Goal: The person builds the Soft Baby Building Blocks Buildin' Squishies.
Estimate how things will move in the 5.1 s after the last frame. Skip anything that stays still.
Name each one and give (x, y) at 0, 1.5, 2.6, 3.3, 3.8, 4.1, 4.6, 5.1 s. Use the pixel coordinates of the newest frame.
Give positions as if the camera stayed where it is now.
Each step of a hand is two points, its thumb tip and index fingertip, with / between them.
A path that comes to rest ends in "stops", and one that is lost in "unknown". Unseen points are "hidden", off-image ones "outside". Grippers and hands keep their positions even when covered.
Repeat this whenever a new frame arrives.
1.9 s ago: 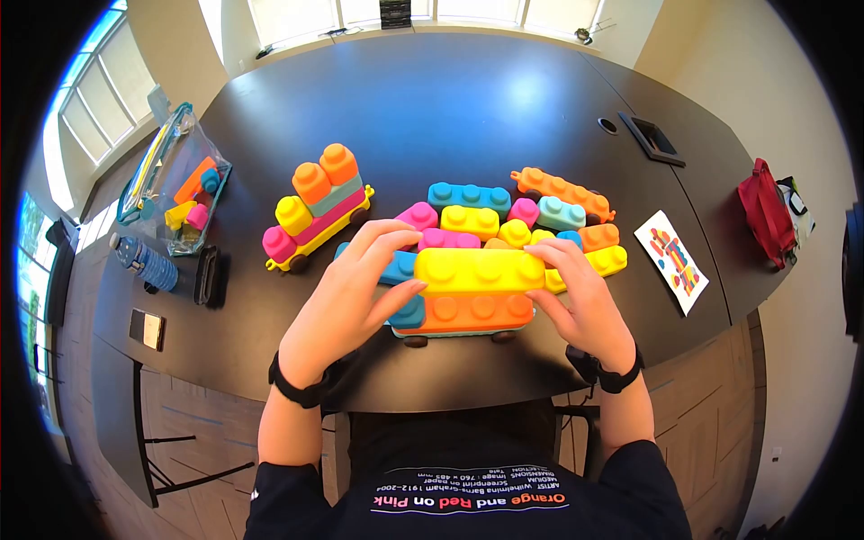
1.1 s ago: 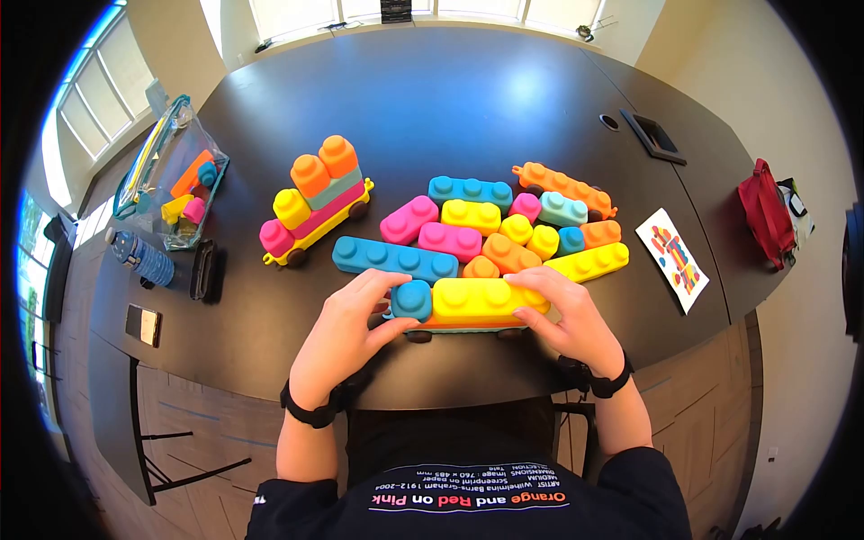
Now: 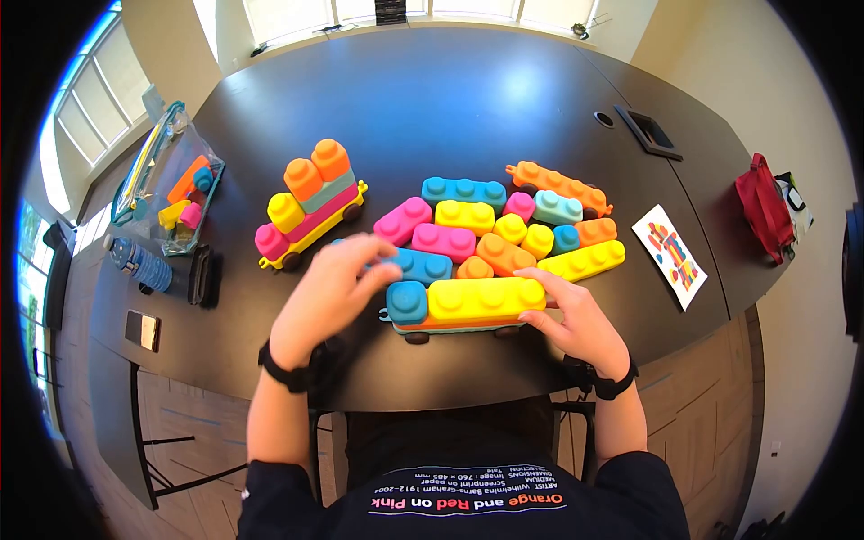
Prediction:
yellow three-stud block: (486, 298) (489, 299) (470, 319) stops
pink two-stud block: (402, 220) (417, 292) (411, 294) (413, 294) (417, 293) (419, 293) (426, 319) (426, 319)
pink two-stud block: (444, 242) (444, 242) (443, 233) (504, 285) stops
blue four-stud block: (409, 265) (409, 265) (409, 265) (409, 265) (409, 265) (409, 265) (388, 261) (385, 235)
left hand: (396, 273)/(391, 250) (391, 313)/(400, 275) (395, 319)/(387, 268) (396, 315)/(387, 265) (399, 317)/(390, 266) (399, 315)/(388, 265) (341, 264)/(343, 218) (332, 250)/(343, 217)
right hand: (519, 313)/(520, 269) (510, 314)/(512, 268) (463, 235)/(466, 215) (521, 295)/(511, 259) (516, 303)/(507, 263) (523, 306)/(523, 255) stops

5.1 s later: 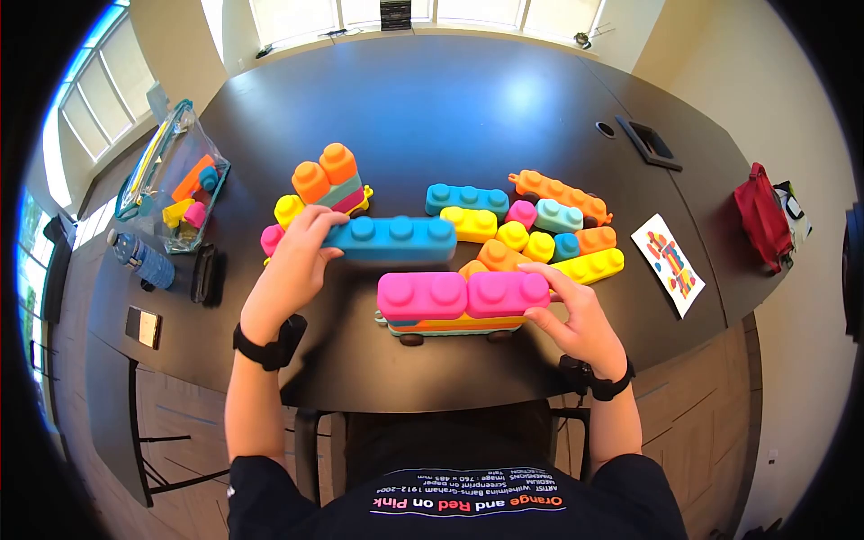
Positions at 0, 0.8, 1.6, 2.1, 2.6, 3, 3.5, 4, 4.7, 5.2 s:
pink two-stud block: (508, 293) (497, 322) stops
blue four-stud block: (390, 239) (464, 274) (464, 284) (465, 283) (465, 283) (475, 280) (464, 281) (461, 288) (460, 284) (472, 278)
orange two-stud block: (502, 256) (502, 256) (502, 256) (498, 247) (496, 242) (504, 205) (479, 235) hidden hidden hidden
orange one-stud block: (473, 267) hidden hidden hidden hidden hidden hidden hidden (460, 241) (465, 226)
left hand: (337, 252)/(349, 221) (404, 297)/(407, 240) (408, 305)/(418, 257) (411, 311)/(400, 247) (411, 308)/(398, 250) (421, 306)/(403, 246) (412, 307)/(392, 248) (406, 309)/(388, 248) (406, 309)/(388, 247) (420, 300)/(400, 244)
right hand: (522, 310)/(523, 262) (540, 289)/(551, 242) (541, 299)/(549, 256) (492, 260)/(474, 248) (506, 246)/(501, 228) (531, 189)/(524, 143) (484, 220)/(468, 205) (467, 268)/(451, 255) (480, 269)/(477, 257) (469, 228)/(468, 192)

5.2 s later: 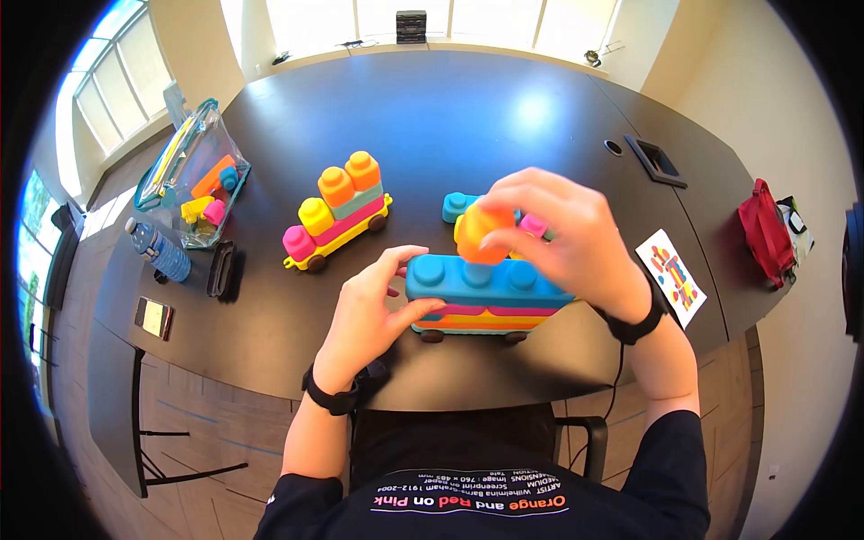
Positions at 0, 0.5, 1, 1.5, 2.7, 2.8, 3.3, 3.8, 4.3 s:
yellow three-stud block: (493, 319) (493, 319) (493, 319) (493, 319) (500, 144) (483, 145) (480, 174) (478, 177) (486, 179)
light teal wagon with stacked blocks: (475, 327) (477, 328) (475, 327) (479, 325) (484, 159) (471, 159) (466, 189) (466, 190) (473, 193)
pink two-stud block: (459, 309) (459, 309) (459, 309) (459, 309) (460, 130) (445, 137) (449, 158) stops
pink two-stud block: (521, 312) (521, 312) (521, 312) (521, 312) (527, 132) (504, 132) (505, 161) stops
blue four-stud block: (489, 281) (468, 294) (450, 295) (500, 279) (497, 109) (476, 114) (480, 139) stops
orange one-stud block: (485, 232) (441, 258) (428, 266) (439, 262) (444, 87) (422, 102) (445, 118) (436, 120) (434, 121)
yellow wagon with stepped blocks: (339, 219) (339, 219) (339, 219) (339, 219) (353, 206) (354, 205) (355, 202) (366, 202) (363, 207)
left hand: (439, 300)/(423, 247) (447, 297)/(425, 249) (443, 297)/(422, 250) (443, 303)/(423, 254) (337, 211)/(331, 185) (338, 211)/(331, 185) (341, 211)/(333, 186) (350, 211)/(343, 186) (361, 230)/(350, 184)
right hand: (491, 232)/(492, 200) (443, 257)/(445, 234) (429, 271)/(431, 250) (543, 300)/(548, 211) (529, 150)/(526, 124) (510, 146)/(506, 124) (504, 183)/(498, 157) (502, 185)/(495, 154) (563, 205)/(562, 180)

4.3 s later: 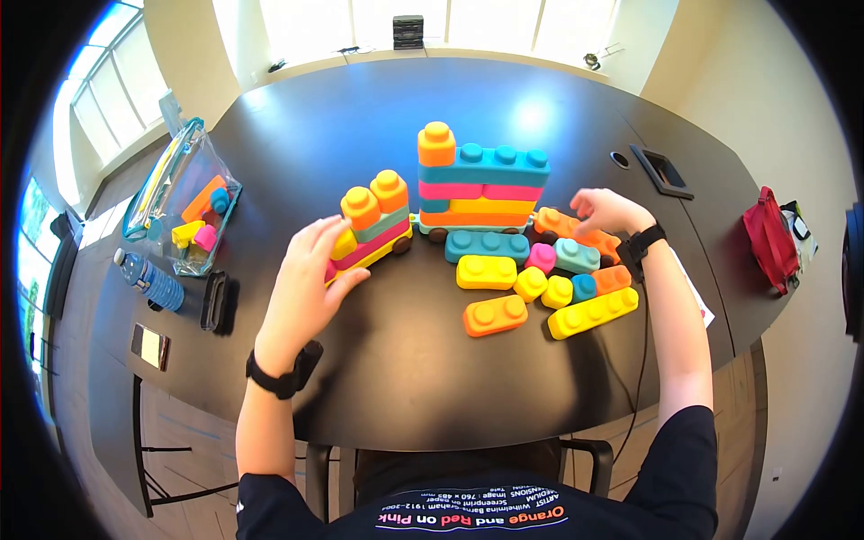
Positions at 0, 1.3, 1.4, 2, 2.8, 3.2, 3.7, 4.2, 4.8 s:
orange wheeled wagon base: (581, 232) (472, 370) (475, 366) (499, 361) (486, 360) (488, 362) (487, 361) (491, 371) (496, 374)
blue three-stud block: (487, 246) (487, 246) (487, 246) (487, 246) (492, 247) (491, 242) (473, 303) (475, 354) (479, 354)
left hand: (359, 269)/(345, 219) (436, 395)/(444, 343) (436, 388)/(444, 341) (455, 383)/(461, 342) (464, 270)/(463, 240) (461, 242)/(458, 223) (430, 316)/(429, 286) (439, 366)/(438, 336) (448, 366)/(445, 340)
right hand: (572, 228)/(571, 200) (509, 380)/(493, 344) (510, 375)/(498, 347) (548, 360)/(552, 344) (539, 359)/(543, 344) stops

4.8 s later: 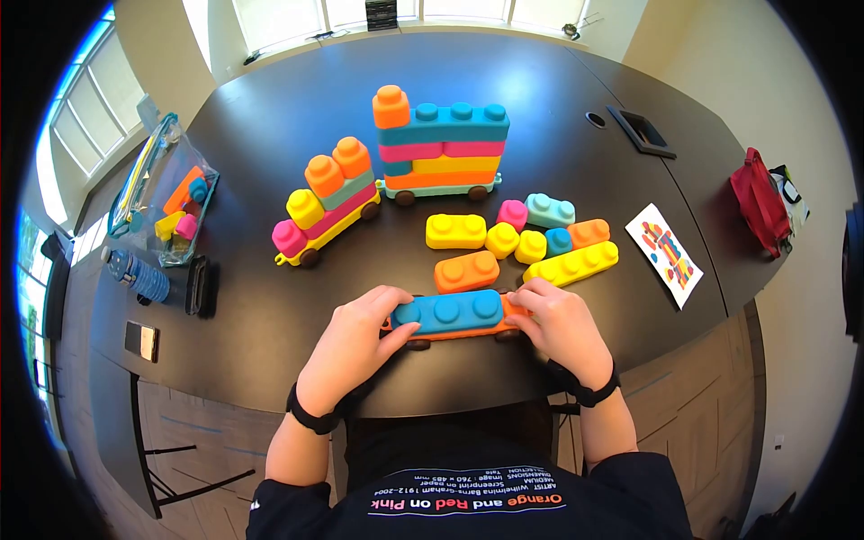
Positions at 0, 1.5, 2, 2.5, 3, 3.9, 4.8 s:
orange two-stud block: (466, 270) (466, 270) (466, 270) (466, 270) (466, 270) (468, 273) (422, 308)
yellow one-stud block: (531, 246) (536, 241) (515, 310) stops
left hand: (415, 324)/(410, 298) (409, 333)/(407, 295) (412, 335)/(411, 301) (416, 336)/(416, 300) (421, 334)/(419, 301) (451, 272)/(445, 251) (400, 312)/(401, 282)
right hand: (510, 314)/(516, 300) (541, 246)/(551, 228) (514, 319)/(519, 295) stops

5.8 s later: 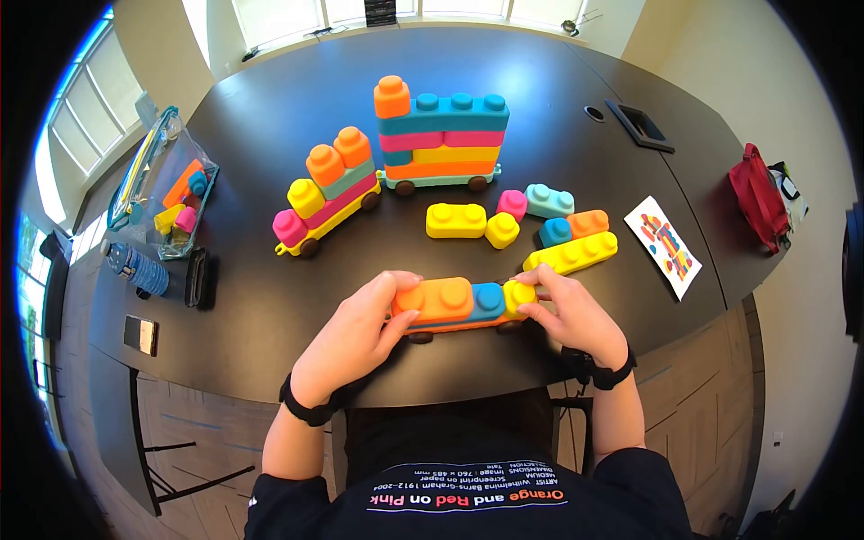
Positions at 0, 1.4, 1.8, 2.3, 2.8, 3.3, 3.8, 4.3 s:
orange two-stud block: (587, 223) (572, 217) (513, 284) stops
yellow two-stud block: (456, 220) (456, 220) (456, 220) (456, 220) (456, 220) (456, 220) (456, 221) (423, 245)
left hand: (412, 310)/(412, 279) (431, 312)/(425, 270) (432, 311)/(425, 270) (433, 310)/(428, 271) (437, 312)/(426, 272) (431, 310)/(426, 270) (445, 225)/(449, 193) (396, 267)/(409, 224)
right hand: (519, 303)/(524, 281) (592, 212)/(599, 205) (527, 276)/(539, 262) (508, 299)/(516, 272) (525, 296)/(530, 259) stops

